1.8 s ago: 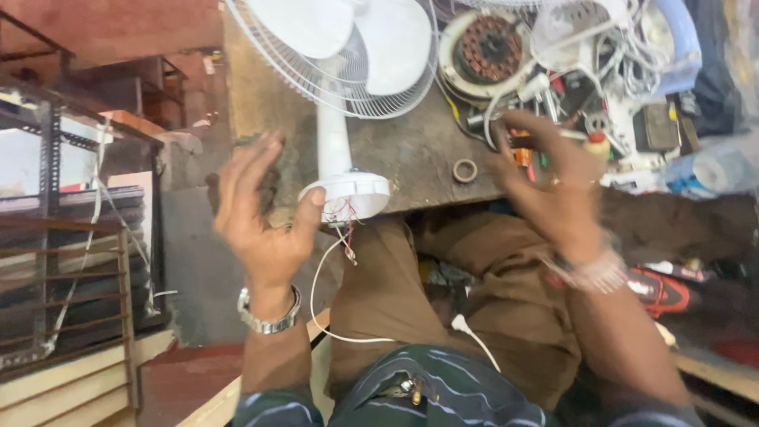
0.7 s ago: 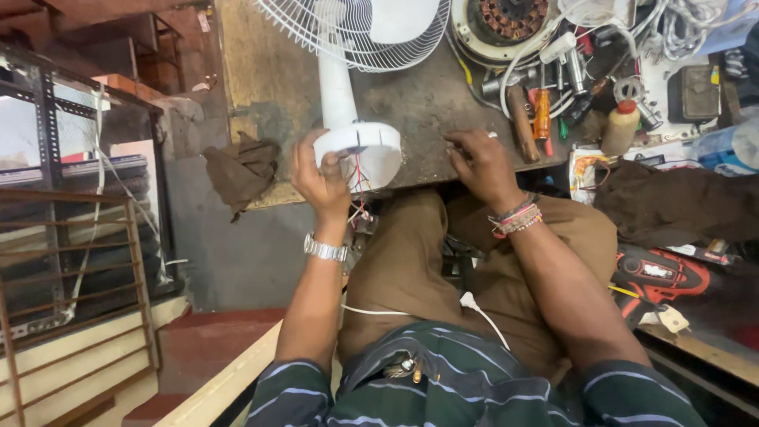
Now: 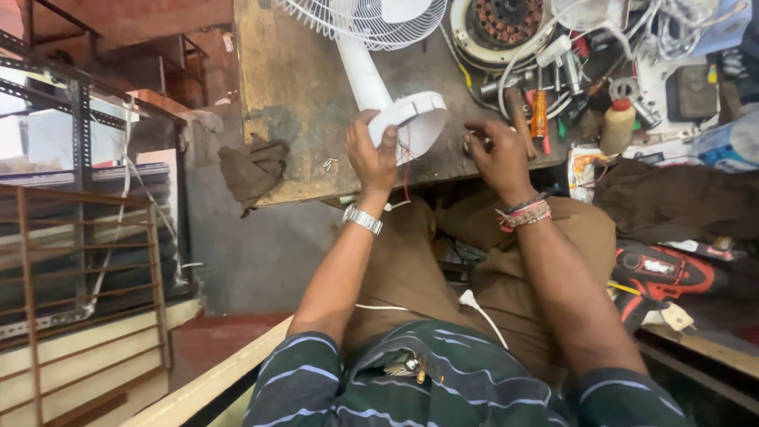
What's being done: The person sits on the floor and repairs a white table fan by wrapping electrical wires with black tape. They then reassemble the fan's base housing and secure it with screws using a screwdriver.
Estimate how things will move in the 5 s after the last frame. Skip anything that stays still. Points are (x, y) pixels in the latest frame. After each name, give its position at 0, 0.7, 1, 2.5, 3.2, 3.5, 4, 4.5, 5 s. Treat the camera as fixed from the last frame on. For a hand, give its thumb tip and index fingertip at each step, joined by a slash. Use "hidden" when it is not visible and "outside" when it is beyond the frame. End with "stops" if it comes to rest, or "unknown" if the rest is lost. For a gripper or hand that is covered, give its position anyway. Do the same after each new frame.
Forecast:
left hand: (392, 126)/(374, 113) (411, 187)/(392, 174) (411, 180)/(409, 176) (468, 158)/(469, 145) (458, 157)/(451, 135) (462, 153)/(460, 139) (449, 147)/(450, 129) (461, 149)/(456, 134) (466, 156)/(463, 136)
right hand: (467, 136)/(469, 125) (460, 134)/(461, 125) (463, 133)/(464, 125) (500, 116)/(504, 106) (478, 141)/(477, 120) (482, 142)/(478, 123) (473, 154)/(477, 133) (479, 140)/(479, 123) (475, 141)/(483, 134)

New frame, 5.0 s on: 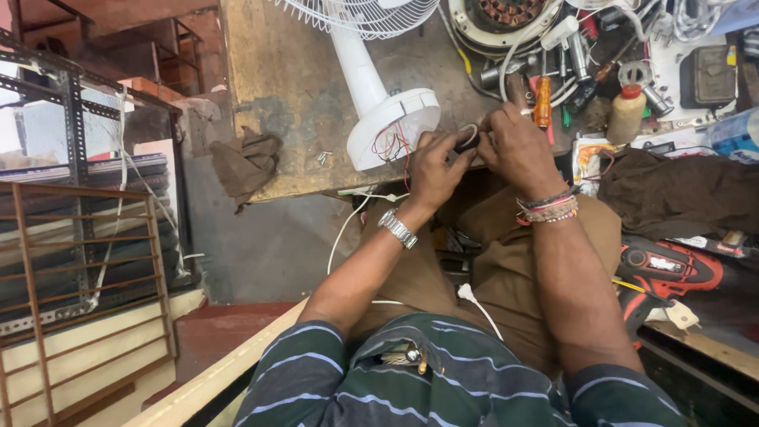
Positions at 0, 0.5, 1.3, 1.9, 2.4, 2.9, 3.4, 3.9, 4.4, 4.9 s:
roll of black tape: (466, 136) (457, 132) (471, 150) hidden hidden (432, 227) (303, 154) (312, 148) (306, 155) (306, 155)
strip of black tape: hidden hidden hidden (470, 152) (467, 180) (462, 215) (475, 152) (444, 149) (430, 154) (442, 145)
left hand: (471, 152)/(468, 131) (470, 144)/(462, 124) (482, 164)/(472, 147) (458, 164)/(449, 162) (456, 204)/(449, 195) (445, 214)/(452, 220) (313, 154)/(302, 146) (323, 140)/(306, 128) (419, 160)/(415, 159) (411, 138)/(410, 139)
right hand: (481, 136)/(489, 128) (487, 130)/(491, 108) (496, 131)/(498, 127) (484, 156)/(489, 138) (461, 207)/(454, 189) (476, 217)/(474, 230) (483, 159)/(470, 148) (446, 170)/(445, 138) (429, 165)/(436, 146) (441, 155)/(439, 145)

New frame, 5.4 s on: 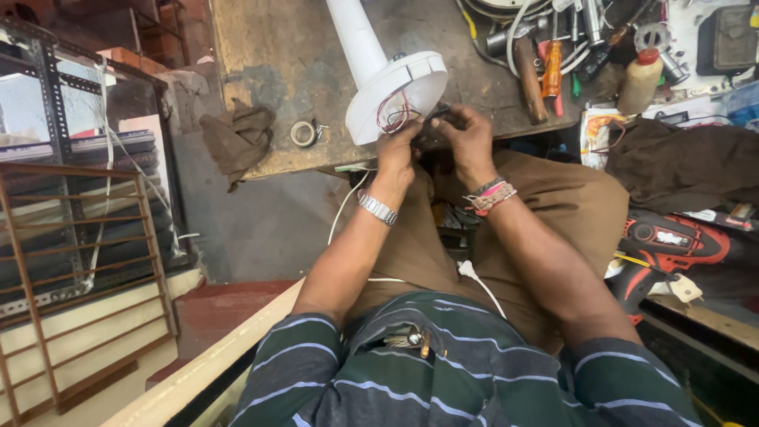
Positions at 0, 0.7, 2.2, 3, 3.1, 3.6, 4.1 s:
right hand: (434, 123)/(439, 110) (436, 126)/(449, 114) (437, 121)/(443, 126) (434, 128)/(436, 134) (435, 127)/(436, 133) (440, 129)/(440, 121) (442, 124)/(443, 121)

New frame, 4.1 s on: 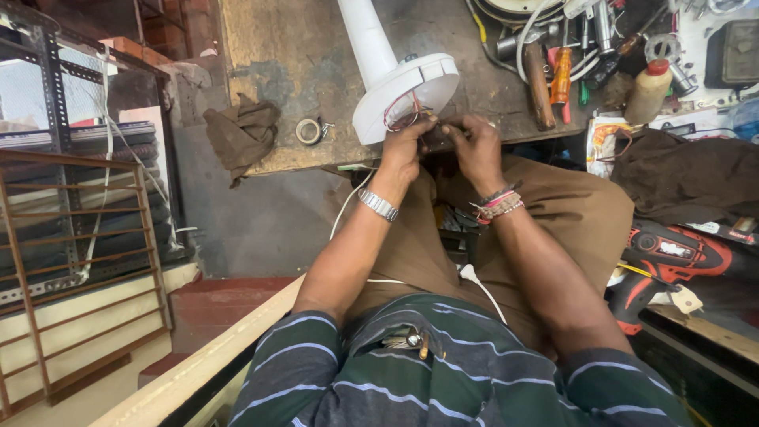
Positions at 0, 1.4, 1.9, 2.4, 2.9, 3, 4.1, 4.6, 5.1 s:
roll of black tape: (310, 130) (310, 130) (310, 130) (309, 130) (356, 146) (393, 162) (439, 136) (392, 136) (349, 137)
left hand: (431, 121)/(429, 114) (434, 119)/(432, 115) (414, 168)/(391, 145) (322, 147)/(306, 139) (364, 166)/(355, 157) (397, 180)/(389, 170) (449, 130)/(441, 121) (452, 157)/(448, 150) (460, 180)/(459, 184)
right hand: (448, 127)/(450, 123) (448, 129)/(446, 117) (437, 132)/(443, 129) (456, 125)/(461, 106) (453, 137)/(455, 129) (445, 158)/(439, 143) (482, 115)/(472, 116) (455, 172)/(457, 140) (473, 185)/(476, 201)

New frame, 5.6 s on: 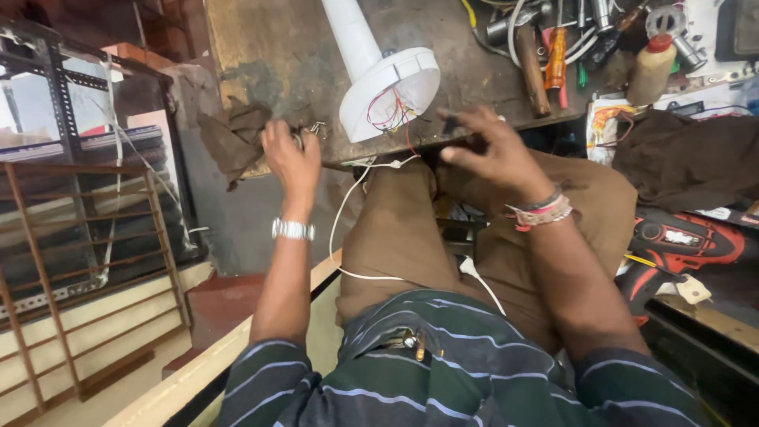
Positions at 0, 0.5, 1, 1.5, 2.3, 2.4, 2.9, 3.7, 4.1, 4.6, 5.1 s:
strip of black tape: (451, 123) (427, 135) (440, 142) (389, 155) (416, 125) (409, 134) (388, 149) (392, 141) stops
left hand: (305, 129)/(293, 128) (378, 156)/(375, 161) (419, 157)/(417, 153) (379, 149)/(370, 133) (390, 132)/(386, 138) (388, 137)/(392, 137) (370, 146)/(374, 141) (385, 138)/(383, 133) (392, 131)/(393, 136) (381, 136)/(379, 143) (389, 141)/(381, 144)
right hand: (447, 159)/(443, 117) (437, 176)/(433, 128) (440, 164)/(442, 120) (404, 164)/(399, 157) (424, 144)/(422, 126) (424, 142)/(420, 129) (413, 163)/(402, 148) (410, 158)/(400, 139) (413, 155)/(404, 137) (409, 136)/(405, 139) (404, 126)/(403, 127)

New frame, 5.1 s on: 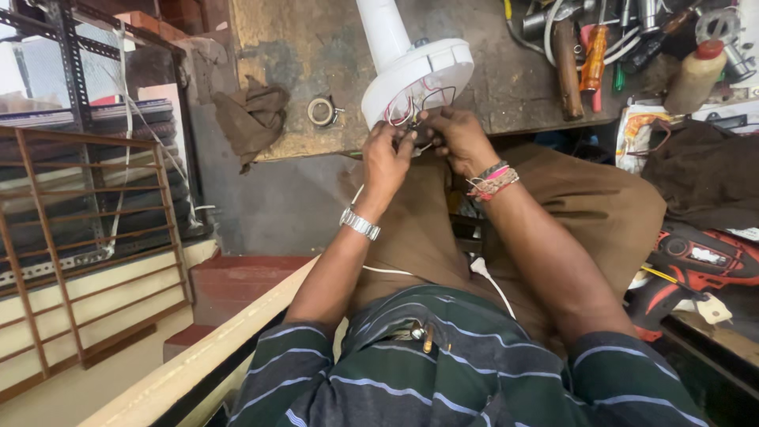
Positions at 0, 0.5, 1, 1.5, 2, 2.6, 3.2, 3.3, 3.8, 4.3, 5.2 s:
roll of black tape: (321, 111) (321, 111) (321, 111) (321, 111) (321, 111) (321, 111) (321, 111) (321, 111) (318, 109) (429, 184) (454, 127)
left hand: (410, 132)/(401, 135) (415, 132)/(415, 136) (410, 126)/(412, 123) (402, 126)/(413, 129) (414, 125)/(417, 130) (419, 128)/(415, 127) (400, 143)/(389, 135) (369, 144)/(362, 133) (331, 120)/(321, 113) (440, 198)/(424, 190) (470, 133)/(463, 104)
right hand: (427, 117)/(426, 119) (429, 114)/(429, 119) (431, 113)/(428, 116) (433, 111)/(431, 113) (432, 112)/(429, 117) (432, 113)/(431, 120) (452, 143)/(461, 138) (476, 137)/(484, 130) (504, 136)/(507, 126) (447, 191)/(444, 163) (499, 126)/(503, 125)

